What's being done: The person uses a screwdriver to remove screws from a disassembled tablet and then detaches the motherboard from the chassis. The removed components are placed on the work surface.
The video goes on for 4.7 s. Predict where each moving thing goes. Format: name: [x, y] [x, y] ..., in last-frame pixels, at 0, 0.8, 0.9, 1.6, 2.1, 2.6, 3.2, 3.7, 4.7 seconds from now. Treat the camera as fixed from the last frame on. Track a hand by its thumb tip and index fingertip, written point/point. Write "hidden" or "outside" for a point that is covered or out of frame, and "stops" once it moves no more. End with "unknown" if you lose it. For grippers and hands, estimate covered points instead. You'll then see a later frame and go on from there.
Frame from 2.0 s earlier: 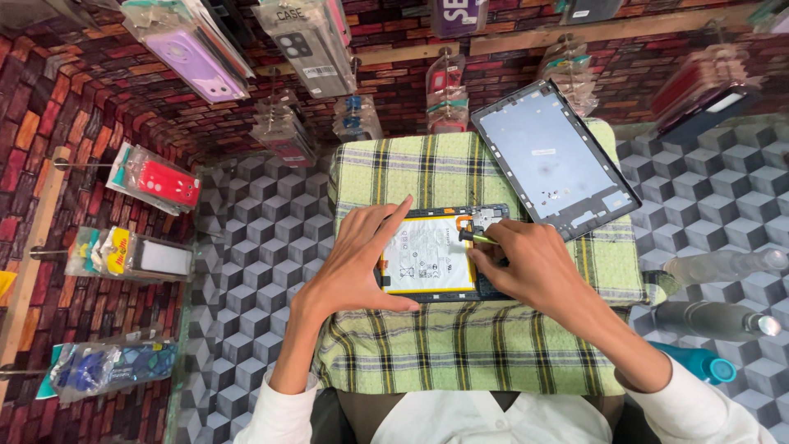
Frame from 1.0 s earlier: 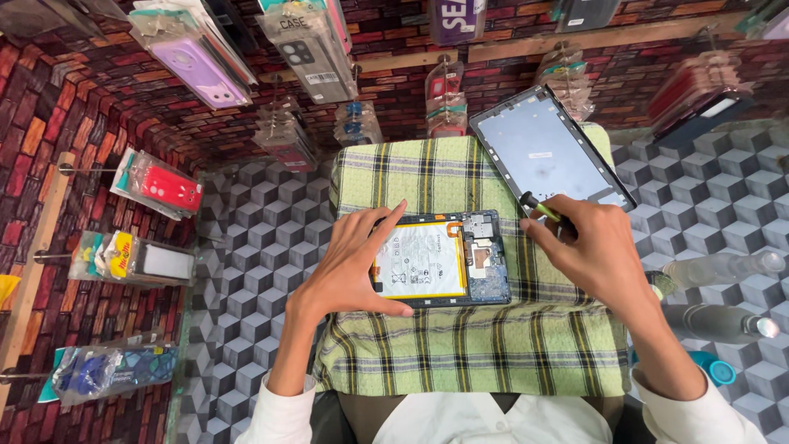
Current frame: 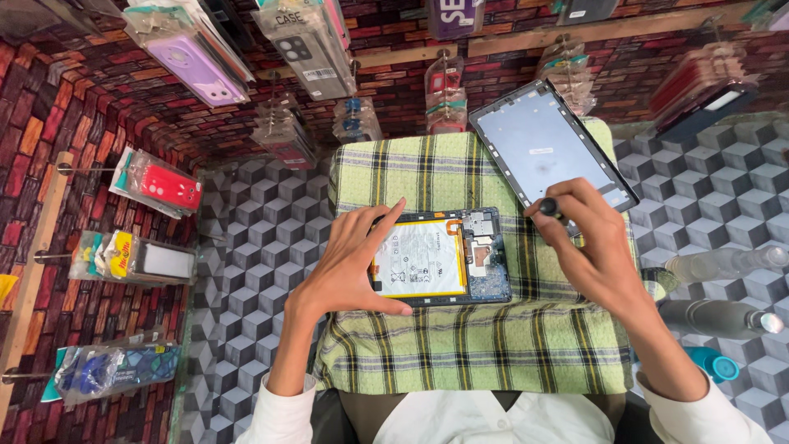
black and yellow-green screwdriver: [551, 211] [563, 221] [563, 221] [545, 189] [514, 166] [526, 178] [552, 235] [534, 279] [524, 272]
right hand: [541, 219]/[536, 213] [558, 218]/[560, 213] [558, 217]/[560, 213] [536, 186]/[536, 185] [512, 155]/[511, 168] [523, 167]/[522, 172] [544, 235]/[551, 229] [526, 277]/[518, 264] [533, 290]/[513, 266]

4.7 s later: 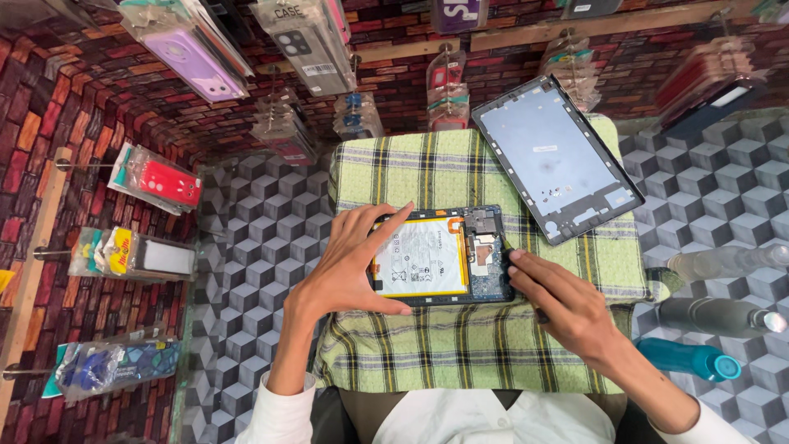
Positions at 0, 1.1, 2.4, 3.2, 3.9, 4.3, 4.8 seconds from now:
black and yellow-green screwdriver: [525, 274] [526, 232] [589, 194] [497, 172] [504, 177] [542, 182] [564, 185]
left hand: [403, 316]/[408, 206] [404, 318]/[410, 209] [405, 317]/[407, 206] [476, 312]/[458, 219] [486, 298]/[477, 239] [487, 295]/[480, 239] [484, 294]/[484, 237]
right hand: [535, 291]/[514, 267] [536, 276]/[518, 265] [568, 202]/[573, 188] [486, 195]/[494, 151] [492, 197]/[522, 141] [522, 200]/[572, 147] [539, 203]/[598, 152]

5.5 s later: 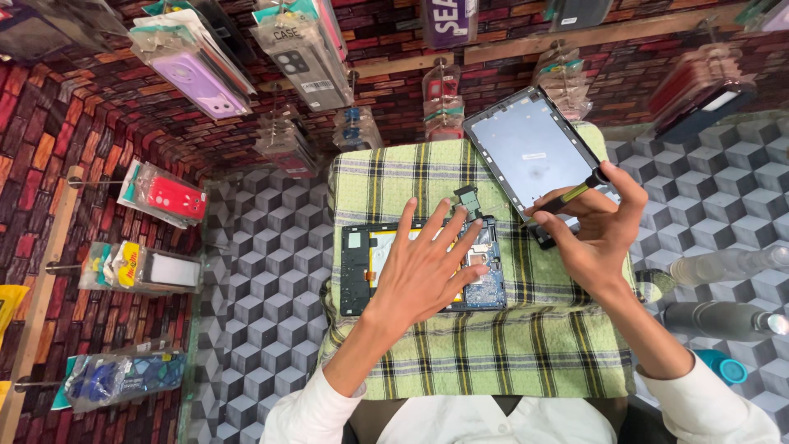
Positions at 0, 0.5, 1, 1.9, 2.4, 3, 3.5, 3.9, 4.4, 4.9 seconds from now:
black and yellow-green screwdriver: [566, 199] [570, 196] [563, 198] [539, 232] [526, 251] [548, 224] [540, 218] [537, 219] [526, 227] [507, 263]
small grey board with ribbon strip: [467, 201] [455, 206] [451, 201] stops
left hand: [484, 268]/[476, 220] [481, 252]/[472, 204] [464, 299]/[442, 225] [469, 316]/[433, 221] [471, 314]/[472, 258] [472, 315]/[476, 262] [467, 313]/[479, 265] stops
right hand: [541, 212]/[601, 165] [544, 210]/[607, 163] [546, 210]/[593, 160] [498, 316]/[488, 234] [520, 261]/[508, 239] [553, 216]/[548, 216] [522, 235]/[572, 172] [519, 238]/[559, 183] [512, 249]/[543, 196] [498, 267]/[510, 254]

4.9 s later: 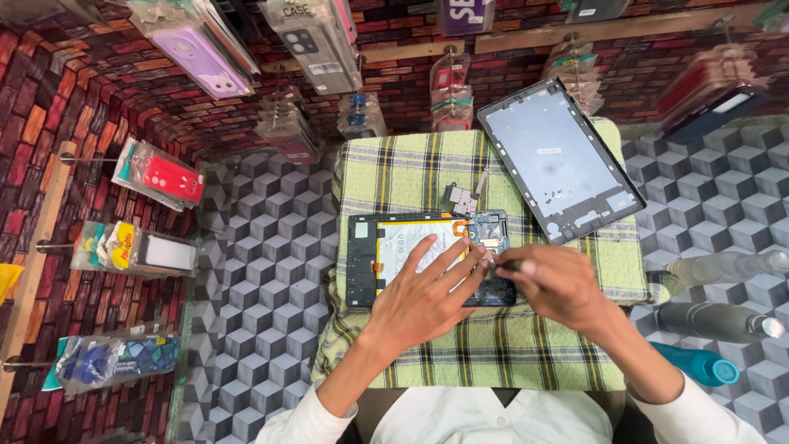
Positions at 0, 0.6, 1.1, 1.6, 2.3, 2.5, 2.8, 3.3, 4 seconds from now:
black and yellow-green screwdriver: [517, 265] [531, 263] [532, 262] [534, 258] [532, 258] [530, 257] [531, 261] [523, 267] [529, 268]
right hand: [506, 268]/[522, 257] [520, 268]/[549, 249] [519, 266]/[550, 249] [515, 264]/[558, 242] [514, 270]/[552, 241] [514, 274]/[548, 236] [510, 274]/[550, 245] [503, 280]/[540, 249] [509, 280]/[549, 252]

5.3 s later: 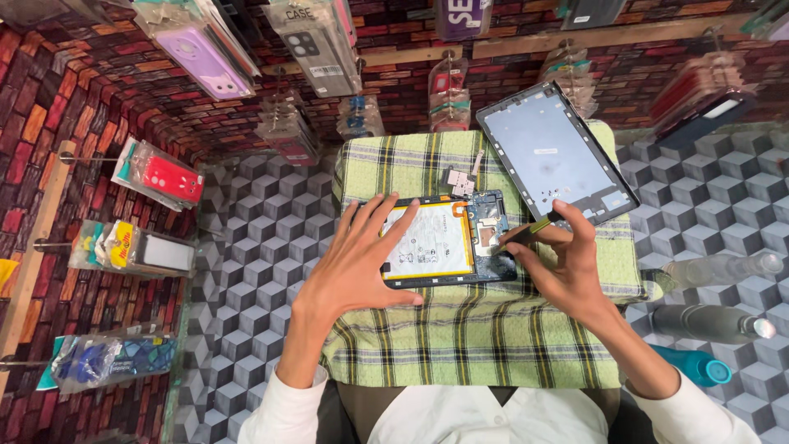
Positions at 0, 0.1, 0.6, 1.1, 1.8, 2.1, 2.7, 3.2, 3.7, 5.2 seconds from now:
black and yellow-green screwdriver: [530, 229] [529, 231] [546, 223] [559, 233] [555, 246] [551, 250] [536, 237] stops
left hand: [419, 308]/[414, 203] [418, 308]/[414, 204] [414, 300]/[412, 199] [478, 268]/[486, 231] [463, 263]/[466, 232] [461, 263]/[468, 234] [458, 262]/[465, 233] [457, 261]/[463, 242] [457, 261]/[464, 240] [458, 261]/[464, 219]
right hand: [515, 249]/[553, 204] [511, 253]/[553, 202] [522, 246]/[581, 187] [525, 240]/[534, 227] [517, 245]/[516, 230] [520, 247]/[518, 232] [510, 235]/[505, 222] stops

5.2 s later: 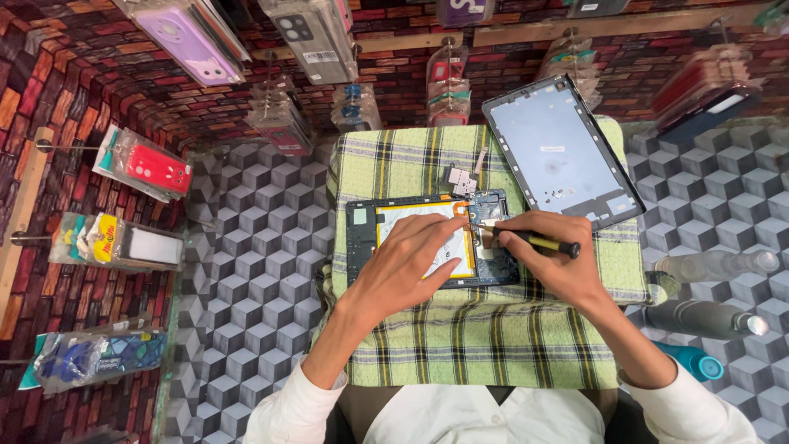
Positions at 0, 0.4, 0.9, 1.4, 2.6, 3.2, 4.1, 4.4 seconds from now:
black and yellow-green screwdriver: [533, 239] [529, 239] [528, 239] [529, 240] [546, 238] stops
left hand: [455, 261]/[461, 218] [455, 261]/[463, 214] [454, 262]/[464, 206] [454, 263]/[463, 203] [453, 262]/[468, 212] [442, 257]/[477, 233] [444, 255]/[467, 231] [443, 256]/[474, 228]
right hand: [505, 236]/[501, 223] [501, 237]/[498, 224] [502, 237]/[497, 227] [503, 238]/[498, 228] [515, 231]/[511, 220] [516, 229]/[511, 218] [517, 239]/[515, 232] [519, 235]/[516, 228]

